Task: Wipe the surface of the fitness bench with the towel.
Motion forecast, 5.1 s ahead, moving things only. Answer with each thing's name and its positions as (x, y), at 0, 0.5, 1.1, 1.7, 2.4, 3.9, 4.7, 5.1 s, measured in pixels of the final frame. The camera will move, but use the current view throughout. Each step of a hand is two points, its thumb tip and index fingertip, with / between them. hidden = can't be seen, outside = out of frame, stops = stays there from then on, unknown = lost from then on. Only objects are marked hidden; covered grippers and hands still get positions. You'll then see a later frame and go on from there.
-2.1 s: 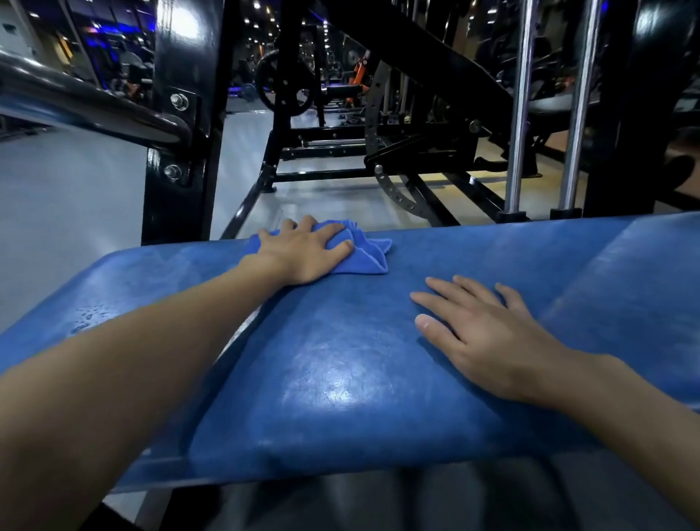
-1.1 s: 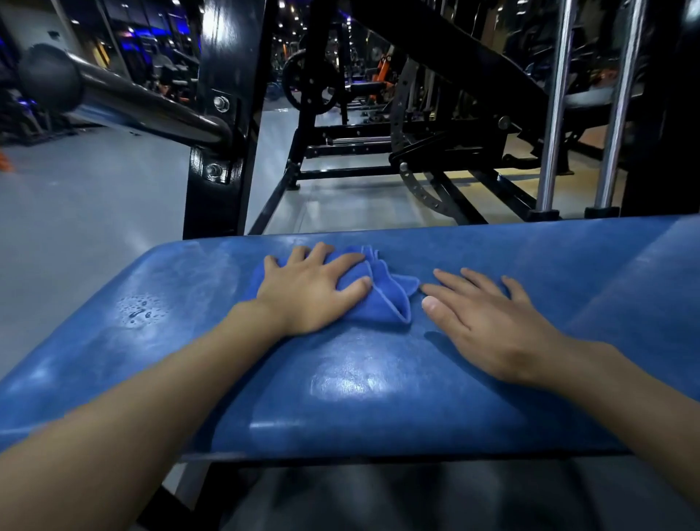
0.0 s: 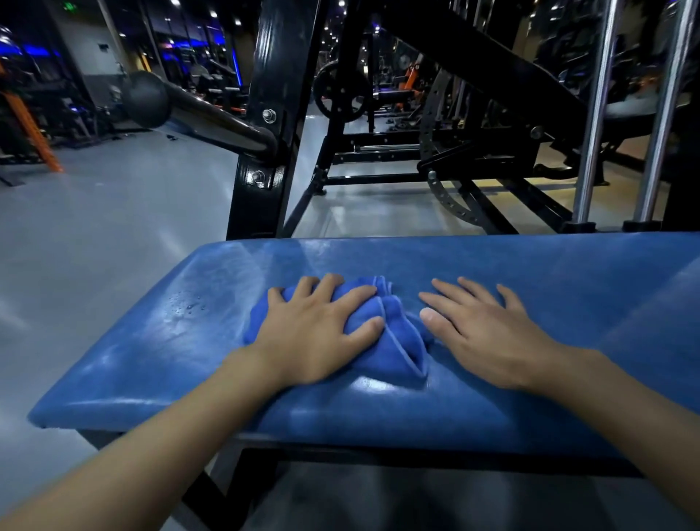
blue microfiber towel: (337, 328) (341, 252) (308, 351) (314, 259) (292, 304) (283, 249) (218, 317) (247, 248)
left hand: (375, 315)/(371, 285) (366, 249)/(359, 242) (345, 340)/(343, 302) (342, 257)/(336, 246) (318, 289)/(321, 267) (304, 242)/(302, 235) (247, 302)/(261, 274) (268, 242)/(268, 240)
right hand: (429, 307)/(416, 289) (430, 306)/(417, 289) (393, 294)/(386, 285) (396, 298)/(387, 285) (379, 302)/(374, 278) (356, 294)/(347, 276) (312, 297)/(312, 279) (313, 293)/(311, 275)

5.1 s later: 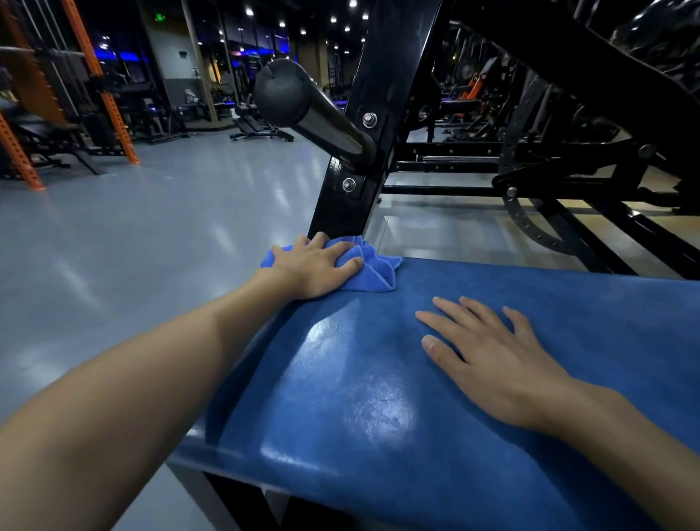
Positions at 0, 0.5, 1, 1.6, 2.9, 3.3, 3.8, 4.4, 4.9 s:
blue microfiber towel: (334, 263) (256, 390) (315, 267) (287, 327) (393, 270) (424, 282) (438, 286) (640, 308) (687, 312)
left hand: (359, 258)/(354, 255) (294, 390)/(307, 335) (342, 259)/(337, 253) (312, 325)/(313, 280) (413, 271)/(407, 249) (407, 273)/(404, 255) (397, 286)/(399, 271) (559, 318)/(536, 290) (675, 338)/(623, 304)
right hand: (430, 333)/(416, 305) (419, 333)/(411, 309) (403, 335)/(394, 300) (407, 334)/(398, 304) (469, 299)/(454, 283) (459, 261)/(452, 260) (417, 272)/(413, 268) (613, 293)/(595, 283) (667, 293)/(637, 291)

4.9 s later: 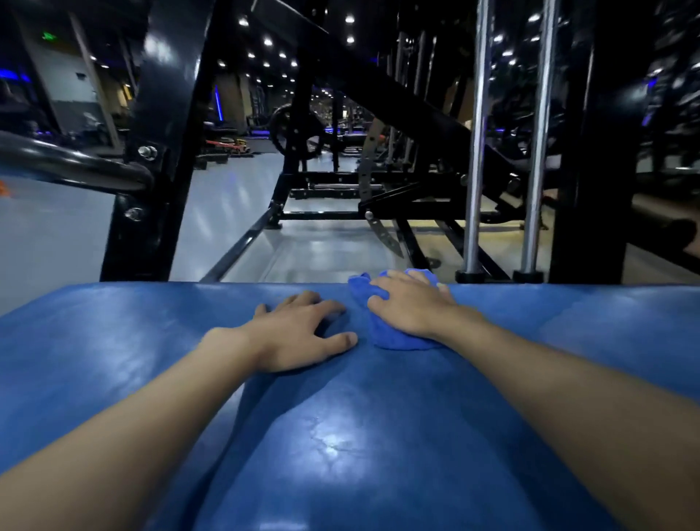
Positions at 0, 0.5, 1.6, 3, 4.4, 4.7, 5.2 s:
blue microfiber towel: (398, 310) (550, 312) outside (548, 367) (360, 349) (288, 347) (119, 353)
left hand: (355, 333)/(346, 308) (508, 341)/(481, 308) outside (480, 359)/(463, 342) (394, 335)/(397, 317) (317, 336)/(332, 315) (148, 339)/(175, 316)
right hand: (377, 296)/(372, 296) (533, 297)/(520, 308) outside (521, 346)/(518, 321) (433, 359)/(424, 333) (383, 344)/(398, 353) (156, 374)/(190, 364)

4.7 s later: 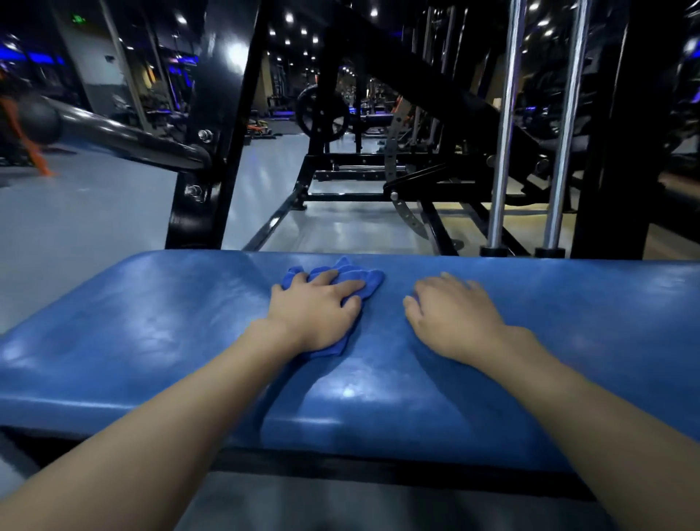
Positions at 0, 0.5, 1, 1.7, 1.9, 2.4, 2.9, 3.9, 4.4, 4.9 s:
blue microfiber towel: (328, 303) (192, 305) (68, 321) (146, 351) (205, 357) (232, 372) (344, 374) (662, 398) outside outside
left hand: (354, 294)/(364, 279) (215, 293)/(233, 276) (91, 302)/(115, 286) (193, 339)/(210, 315) (254, 343)/(267, 326) (185, 343)/(205, 327) (250, 366)/(266, 338) (580, 391)/(543, 347) outside outside
right hand: (410, 301)/(422, 310) (226, 318)/(248, 315) (183, 332)/(196, 309) (308, 356)/(314, 322) (343, 361)/(345, 326) (220, 338)/(246, 312) (303, 366)/(309, 330) (631, 387)/(598, 350) outside outside

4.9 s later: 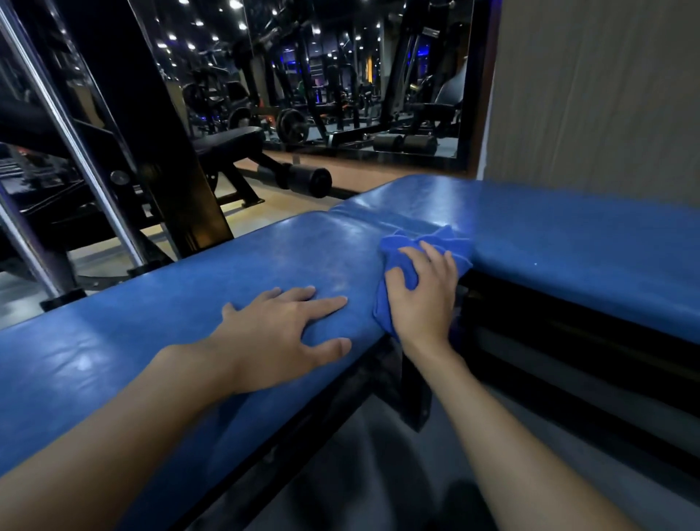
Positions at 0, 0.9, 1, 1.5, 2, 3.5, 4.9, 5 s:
blue microfiber towel: (422, 277) (388, 310) (344, 341) (260, 405) (128, 496) hidden hidden hidden
left hand: (352, 339)/(346, 290) (229, 402)/(239, 345) (216, 418)/(228, 352) outside/(95, 423) outside unknown
right hand: (395, 270)/(398, 253) (340, 305)/(357, 283) (286, 347)/(305, 315) (183, 434)/(203, 378) outside/(50, 485) outside unknown

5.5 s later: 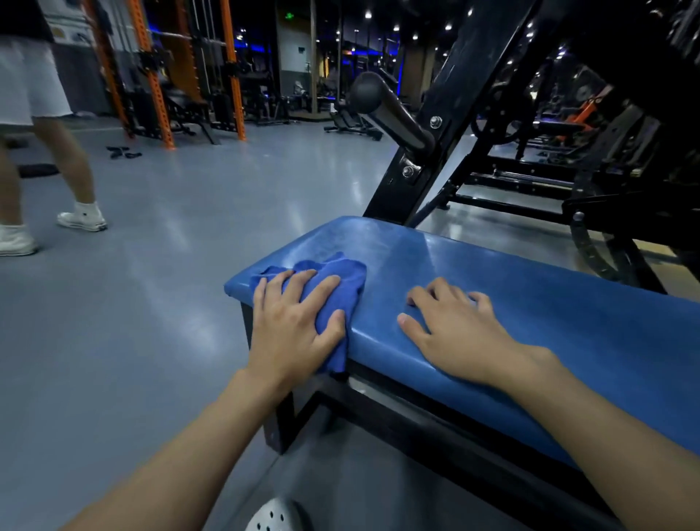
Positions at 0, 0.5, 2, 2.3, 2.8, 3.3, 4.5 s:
blue microfiber towel: (312, 307) (264, 280) (392, 233) (395, 232) (425, 243) (476, 257) (594, 295)
left hand: (334, 309)/(329, 283) (287, 260)/(288, 243) (418, 227)/(426, 222) (426, 227)/(430, 226) (457, 237)/(462, 232) (477, 231)/(478, 230) (513, 271)/(509, 255)
right hand: (399, 312)/(406, 306) (384, 274)/(388, 258) (423, 253)/(424, 238) (474, 260)/(474, 245) (523, 272)/(521, 255) (511, 231)/(517, 225) (551, 265)/(548, 266)

